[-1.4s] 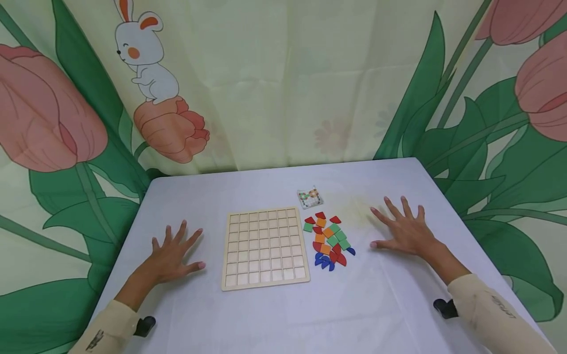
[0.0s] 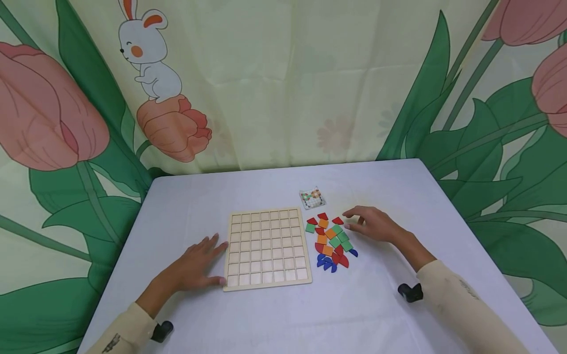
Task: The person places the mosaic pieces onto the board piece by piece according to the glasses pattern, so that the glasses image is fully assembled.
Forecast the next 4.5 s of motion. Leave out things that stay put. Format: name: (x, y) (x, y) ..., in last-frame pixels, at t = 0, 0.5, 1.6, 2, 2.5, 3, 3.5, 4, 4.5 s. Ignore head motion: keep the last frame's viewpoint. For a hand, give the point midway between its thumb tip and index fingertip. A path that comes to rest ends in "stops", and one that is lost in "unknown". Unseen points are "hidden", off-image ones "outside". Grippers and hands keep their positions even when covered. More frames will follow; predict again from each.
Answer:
red quarter-circle mosaic piece: (338, 221) (337, 221) (339, 222) (346, 217) (336, 216) (327, 218) (322, 221) (313, 222) (307, 221)
right hand: (348, 222) (340, 223) (342, 224) (343, 223) (335, 222) (327, 222) (322, 225) (313, 225) (309, 222)

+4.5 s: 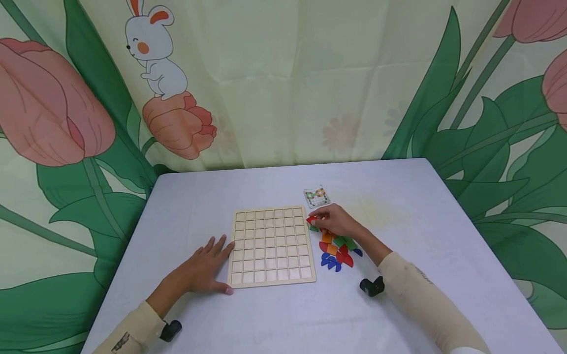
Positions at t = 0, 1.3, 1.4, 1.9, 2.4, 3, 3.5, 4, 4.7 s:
red quarter-circle mosaic piece: (311, 219) (297, 219) stops
right hand: (313, 221) (299, 222) (300, 222) (300, 222) (303, 215) (327, 222) (328, 221) (327, 223) (322, 222)

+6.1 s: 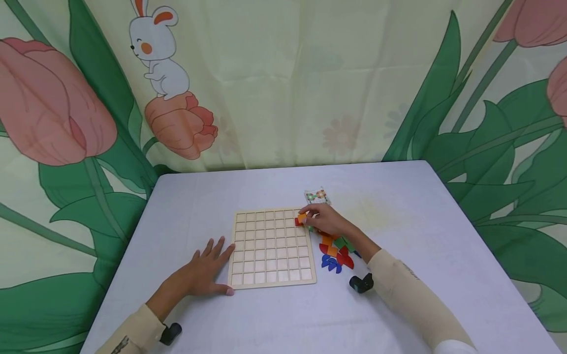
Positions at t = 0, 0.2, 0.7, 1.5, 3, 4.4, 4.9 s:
orange square mosaic piece: (302, 218) (299, 216) (295, 217) (289, 221) stops
right hand: (303, 219) (301, 218) (297, 219) (293, 223) (318, 205) (327, 219) (321, 215)

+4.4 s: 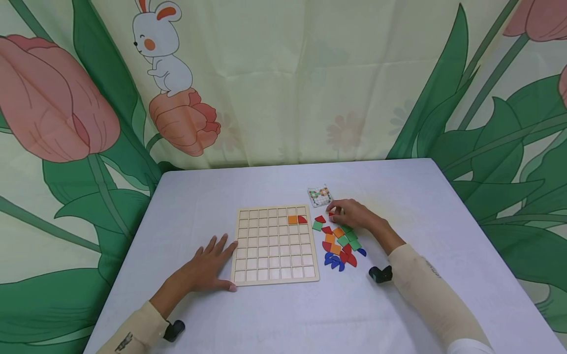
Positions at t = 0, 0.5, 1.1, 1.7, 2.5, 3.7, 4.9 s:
red quarter-circle mosaic piece: (331, 212) (323, 212) (313, 214) (297, 216) (284, 220) stops
right hand: (331, 217) (325, 213) (315, 215) (299, 219) (286, 221) (304, 211) (338, 232)

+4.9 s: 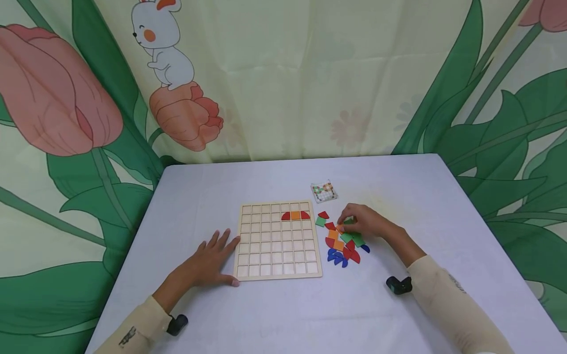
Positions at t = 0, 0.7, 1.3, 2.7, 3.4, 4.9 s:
orange square mosaic piece: (341, 228) (342, 230) (343, 229) (323, 220) (307, 223) (287, 225)
right hand: (341, 228) (343, 231) (346, 231) (324, 222) (310, 224) (290, 227)

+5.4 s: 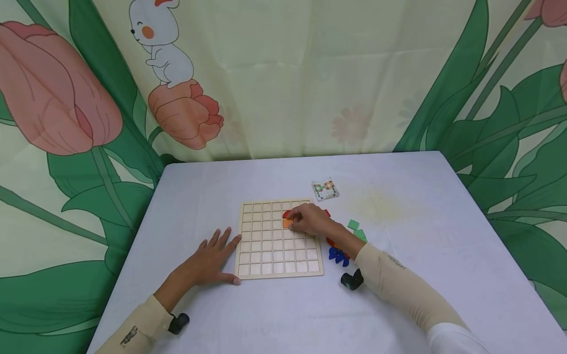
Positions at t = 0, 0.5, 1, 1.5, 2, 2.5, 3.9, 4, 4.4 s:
right hand: (290, 225) (290, 225) (292, 225) (309, 219) (329, 211) (329, 213) (327, 215) (326, 215) (321, 216)

